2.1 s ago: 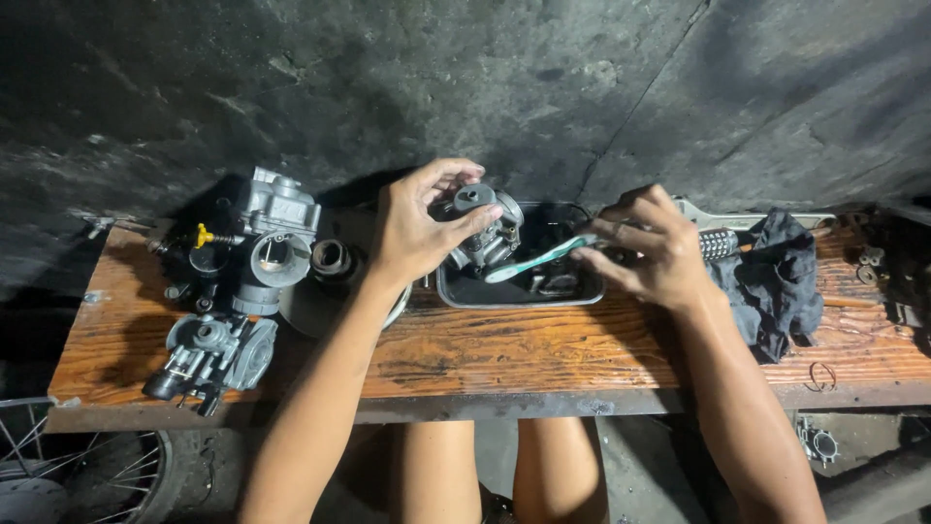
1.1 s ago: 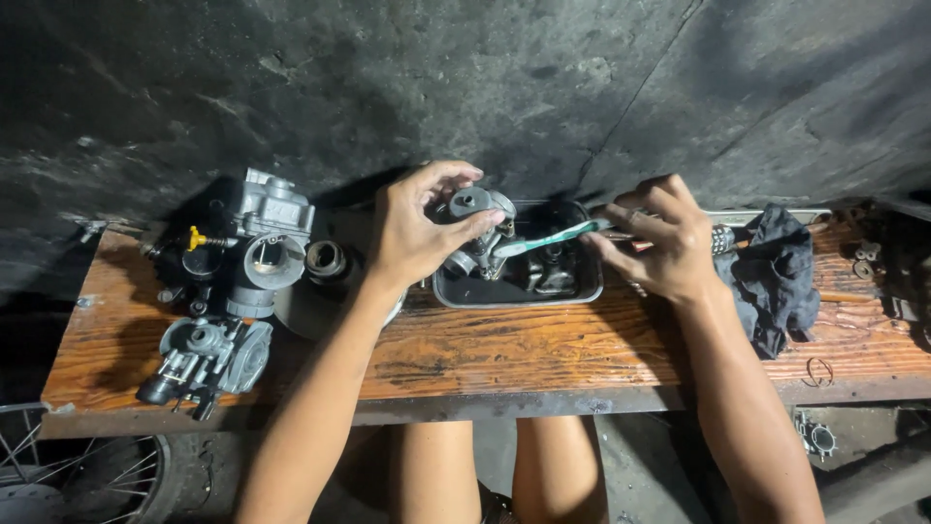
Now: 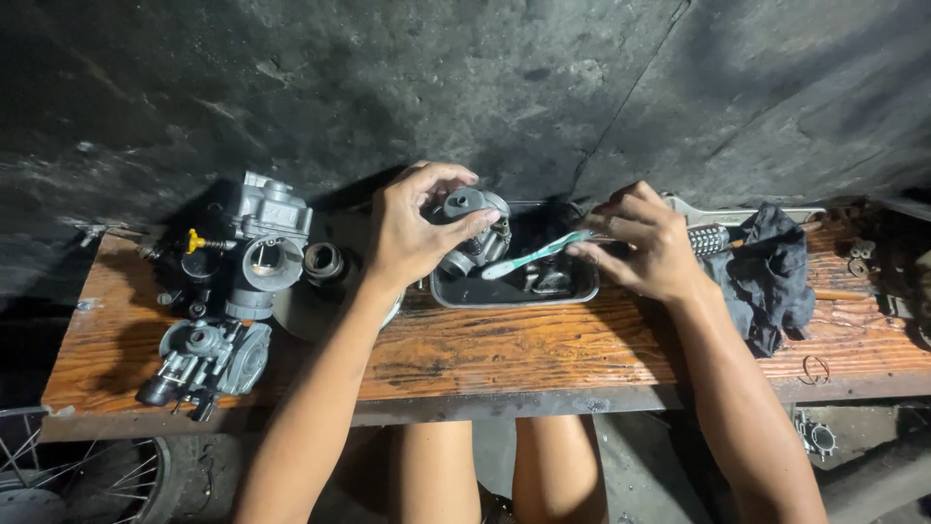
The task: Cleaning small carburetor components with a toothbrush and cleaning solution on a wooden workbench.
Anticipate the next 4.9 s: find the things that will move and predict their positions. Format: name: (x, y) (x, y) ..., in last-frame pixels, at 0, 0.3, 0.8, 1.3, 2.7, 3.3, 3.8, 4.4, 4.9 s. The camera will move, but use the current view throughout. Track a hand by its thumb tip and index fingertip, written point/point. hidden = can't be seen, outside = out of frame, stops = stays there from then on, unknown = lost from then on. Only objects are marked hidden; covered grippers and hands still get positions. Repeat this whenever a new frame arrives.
green and white toothbrush: (540, 253) (534, 253) (536, 246) (554, 229) (567, 231) (571, 210) (552, 237) (543, 246) (567, 238)
left hand: (497, 216)/(476, 180) (497, 214)/(474, 182) (498, 217)/(476, 186) (494, 214)/(474, 185) (490, 214)/(473, 181) (497, 230)/(492, 188) (498, 235)/(494, 188) (494, 245)/(500, 203) (469, 228)/(485, 192)
right hand: (571, 244)/(579, 227) (573, 248)/(579, 229) (575, 241)/(583, 225) (583, 227)/(597, 210) (598, 224)/(608, 209) (606, 210)/(617, 194) (589, 233)/(604, 214) (579, 239)/(592, 220) (603, 232)/(613, 214)

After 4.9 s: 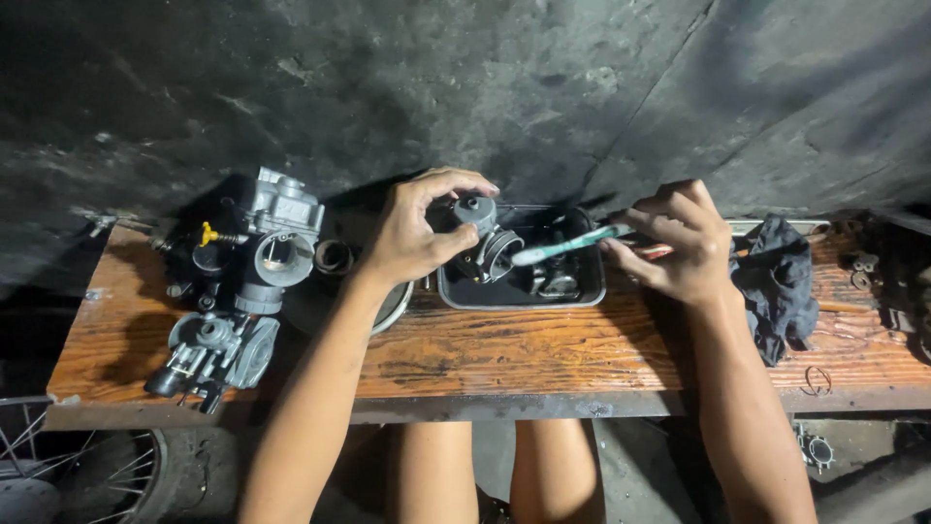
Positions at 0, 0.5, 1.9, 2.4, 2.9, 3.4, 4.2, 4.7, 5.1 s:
green and white toothbrush: (573, 243) (561, 249) (558, 247) (565, 232) (563, 238) (574, 216) (577, 218) (584, 215) (559, 242)
left hand: (478, 230)/(494, 195) (488, 237)/(497, 198) (488, 231)/(495, 191) (488, 230)/(493, 187) (493, 225)/(491, 186) (498, 219)/(489, 188) (510, 226)/(509, 200) stops
right hand: (608, 237)/(619, 220) (598, 240)/(605, 226) (598, 241)/(609, 226) (607, 230)/(616, 216) (594, 233)/(609, 218) (601, 219)/(618, 205) (606, 221)/(625, 205) (613, 220)/(639, 202) (598, 238)/(603, 219)

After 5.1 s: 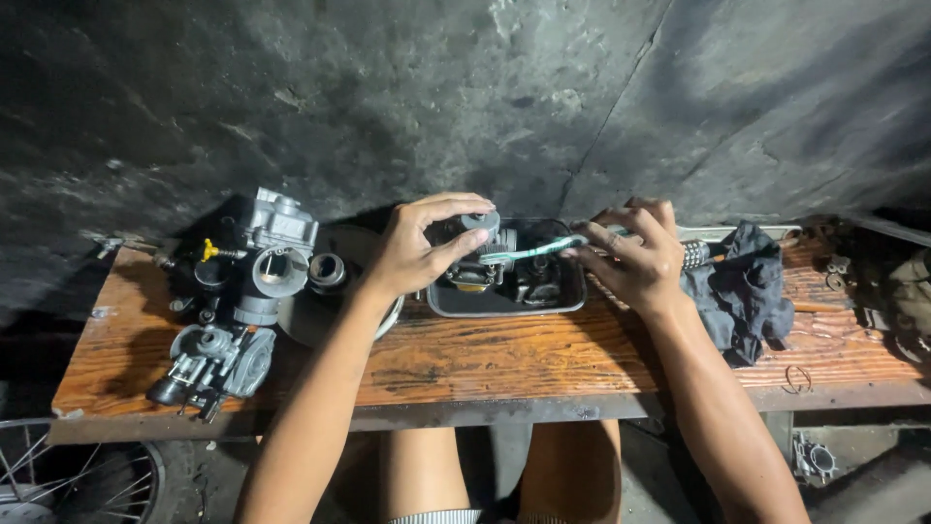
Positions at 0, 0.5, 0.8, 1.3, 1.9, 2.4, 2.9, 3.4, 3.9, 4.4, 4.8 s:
green and white toothbrush: (541, 250) (542, 254) (552, 244) (537, 254) (554, 237) (561, 237) (552, 239) (548, 238) (537, 245) stops
right hand: (577, 246)/(581, 228) (574, 249)/(584, 231) (583, 237)/(597, 220) (568, 248)/(578, 229) (579, 236)/(596, 217) (582, 236)/(601, 217) (575, 237)/(591, 219) (571, 237)/(588, 219) (563, 242)/(575, 226) stops

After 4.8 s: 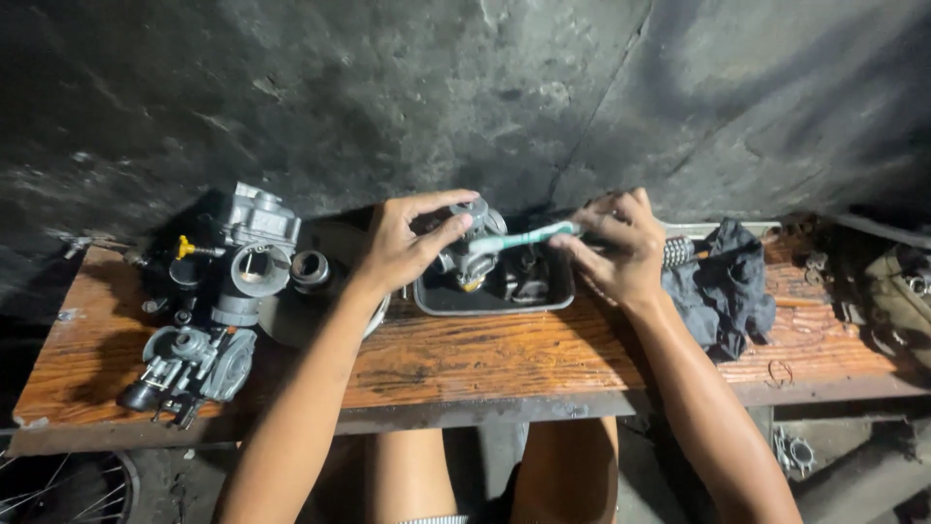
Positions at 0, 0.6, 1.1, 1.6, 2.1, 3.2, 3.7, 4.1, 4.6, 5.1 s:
green and white toothbrush: (529, 237) (510, 269) (516, 264) (533, 256) (536, 254) (526, 254) (514, 269) (512, 279) (513, 266) (528, 257)
right hand: (553, 235)/(569, 219) (542, 261)/(549, 241) (544, 257)/(555, 237) (558, 250)/(573, 232) (561, 250)/(575, 230) (553, 249)/(563, 231) (541, 260)/(552, 242) (536, 270)/(547, 253) (541, 261)/(549, 243) (557, 252)/(567, 234)

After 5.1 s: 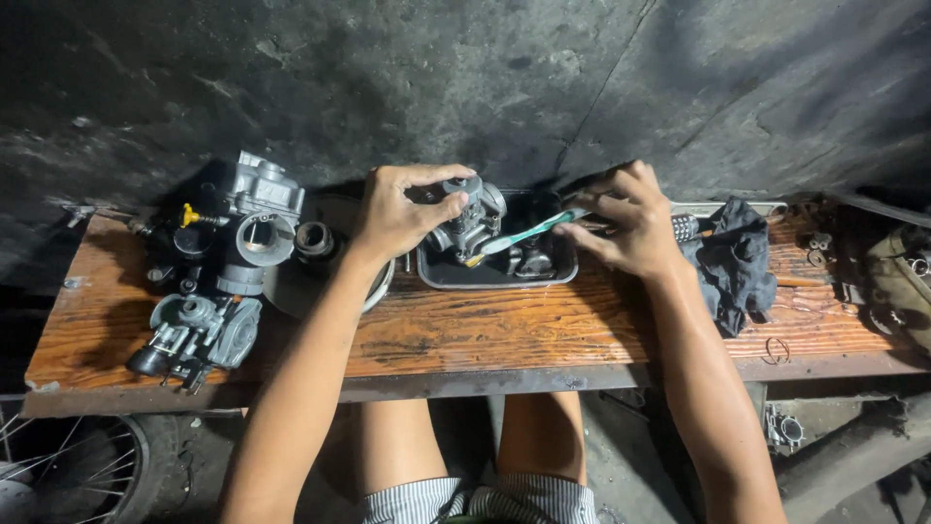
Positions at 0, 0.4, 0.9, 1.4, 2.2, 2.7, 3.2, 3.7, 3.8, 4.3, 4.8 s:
green and white toothbrush: (532, 230) (529, 234) (537, 229) (536, 220) (537, 215) (542, 211) (534, 216) stops
right hand: (562, 225)/(572, 208) (557, 229)/(569, 211) (565, 223)/(578, 204) (564, 220)/(578, 202) (563, 218)/(579, 197) (572, 208)/(588, 192) (566, 214)/(578, 198) (567, 212)/(580, 196) (567, 211)/(581, 195) (566, 211)/(583, 197) (560, 219)/(576, 199)

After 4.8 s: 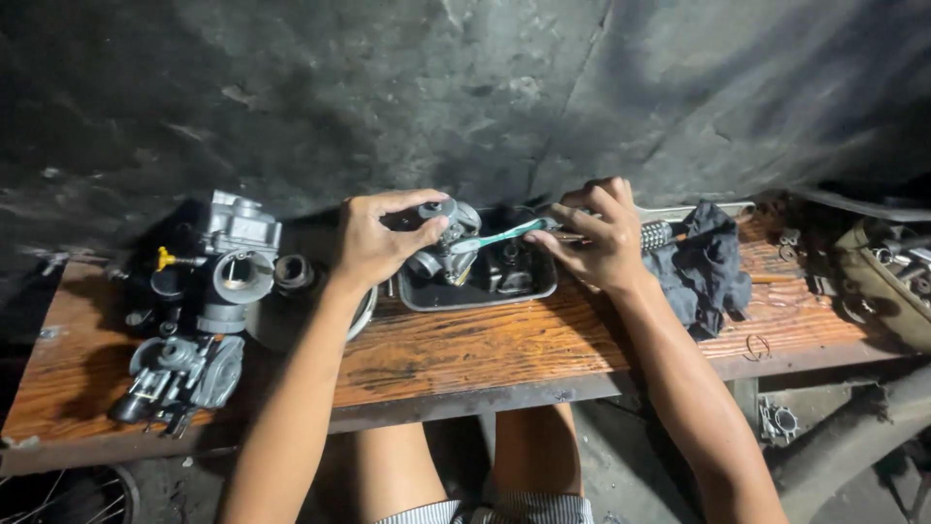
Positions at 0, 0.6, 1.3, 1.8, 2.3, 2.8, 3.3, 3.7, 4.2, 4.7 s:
green and white toothbrush: (505, 234) (494, 254) (491, 258) (495, 241) (518, 216) (515, 248) (512, 219) (508, 216) (499, 220) (519, 203)
left hand: (451, 223)/(445, 198) (452, 219)/(446, 195) (454, 220)/(448, 196) (453, 219)/(447, 195) (450, 221)/(449, 197) (463, 232)/(486, 218) (461, 231)/(474, 214) (454, 232)/(472, 212) (453, 234)/(473, 215) (439, 224)/(460, 207)
right hand: (533, 234)/(547, 214) (524, 245)/(537, 226) (521, 250)/(529, 230) (524, 236)/(532, 217) (546, 217)/(560, 203) (551, 242)/(564, 226) (539, 207)/(558, 183) (528, 216)/(527, 181) (514, 233)/(510, 189) (550, 196)/(561, 170)

